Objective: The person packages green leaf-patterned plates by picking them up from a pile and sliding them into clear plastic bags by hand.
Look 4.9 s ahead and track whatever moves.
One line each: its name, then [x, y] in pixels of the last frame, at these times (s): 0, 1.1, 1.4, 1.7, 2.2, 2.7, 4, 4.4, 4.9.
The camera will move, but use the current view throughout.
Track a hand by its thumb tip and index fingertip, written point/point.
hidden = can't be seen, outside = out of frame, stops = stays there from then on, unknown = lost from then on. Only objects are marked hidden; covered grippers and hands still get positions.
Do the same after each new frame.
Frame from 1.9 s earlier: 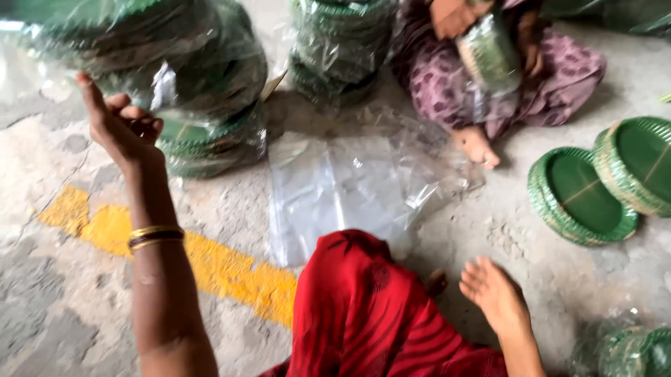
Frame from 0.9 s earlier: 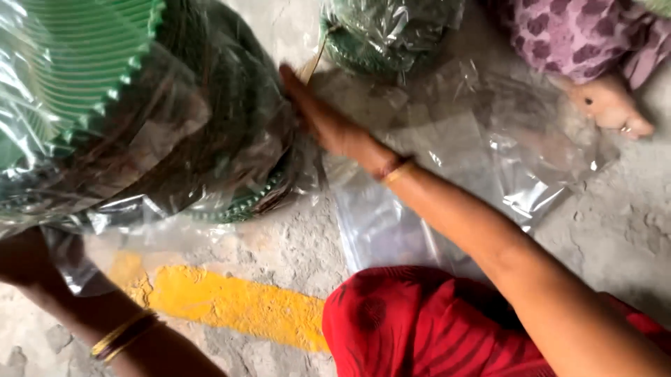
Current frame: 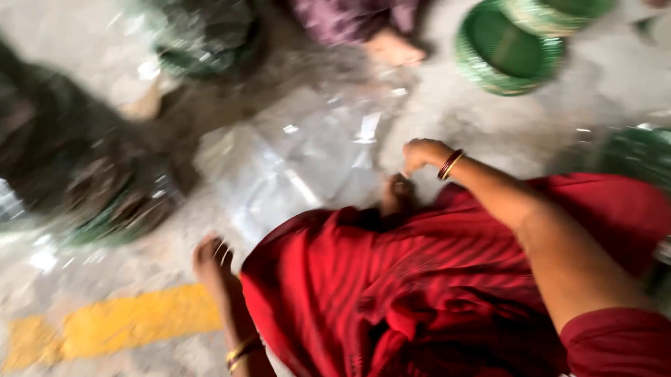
clear plastic bag: [346, 131] [388, 134] [401, 135] [399, 150] [371, 137] [378, 148] [366, 174] [333, 168] [374, 159]

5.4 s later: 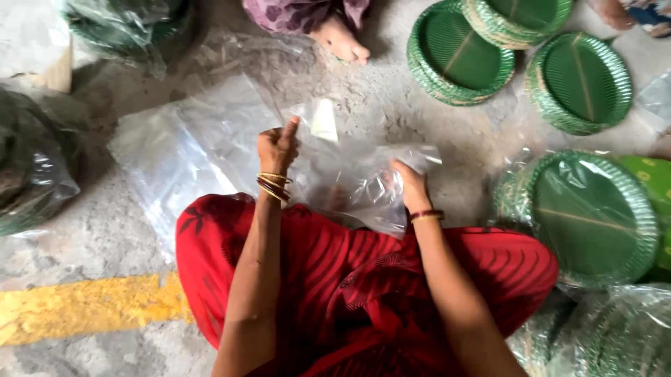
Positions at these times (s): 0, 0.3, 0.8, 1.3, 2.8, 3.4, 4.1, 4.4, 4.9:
clear plastic bag: [351, 178] [292, 160] [304, 142] [327, 155] [304, 160] [318, 162] [317, 181] [343, 215] [331, 174]
stack of green leaf-patterned plates: [517, 18] [517, 18] [517, 18] [517, 18] [517, 18] outside [429, 193] stops
left hand: [298, 124]/[297, 142] [236, 124]/[237, 136] [335, 150]/[335, 152] [301, 138]/[297, 157] [248, 151]/[250, 148] [292, 134]/[290, 131] [384, 210]/[390, 205] [416, 268]/[436, 263] [306, 212]/[298, 200]
right hand: [395, 158]/[392, 160] [365, 129]/[397, 110] [352, 156]/[350, 152] [397, 159]/[400, 158] [515, 73]/[525, 80] [521, 63]/[521, 66] [465, 176]/[485, 159] [433, 149]/[419, 137] [410, 160]/[416, 171]

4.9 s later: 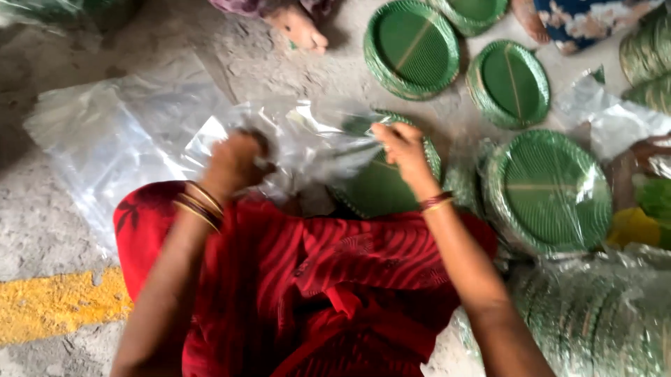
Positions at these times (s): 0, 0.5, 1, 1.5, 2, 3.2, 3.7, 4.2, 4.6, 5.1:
clear plastic bag: [299, 141] [295, 161] [300, 162] [297, 152] [286, 163] [392, 112] [398, 64] [359, 127] [299, 206] [337, 159]
stack of green leaf-patterned plates: [386, 168] [386, 168] [386, 168] [386, 168] [373, 176] [440, 252] [419, 206] [403, 234] [419, 198] [456, 281]
left hand: [272, 178]/[264, 166] [362, 182]/[355, 174] [275, 147]/[277, 141] [251, 134]/[264, 126] [268, 108]/[265, 109] [414, 189]/[525, 153] [316, 81]/[313, 68] [345, 169]/[334, 176] [319, 284]/[304, 289] [290, 151]/[303, 150]
right hand: [376, 132]/[381, 143] [356, 161]/[345, 159] [346, 164]/[353, 167] [382, 142]/[383, 144] [408, 159]/[429, 150] [474, 166]/[497, 83] [506, 173]/[507, 151] [479, 210]/[473, 204] [477, 211]/[480, 200] [510, 244]/[513, 223]

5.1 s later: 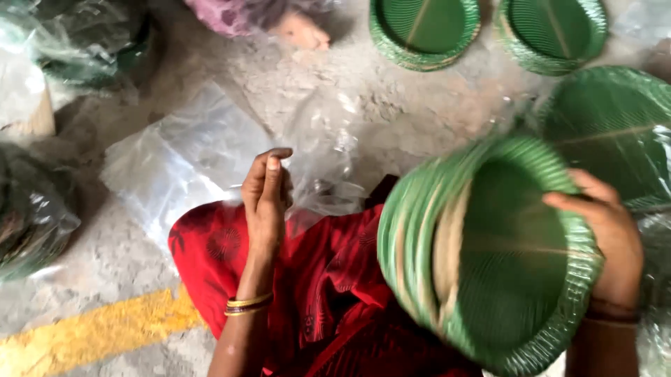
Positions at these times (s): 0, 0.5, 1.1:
clear plastic bag: [320, 157] [316, 167] [296, 165]
stack of green leaf-patterned plates: [493, 251] [428, 208] [407, 232]
left hand: [271, 161]/[287, 157] [345, 156]/[355, 152] [340, 143]/[345, 136]
right hand: [546, 200]/[548, 176] [394, 173]/[383, 102] [437, 175]/[448, 149]

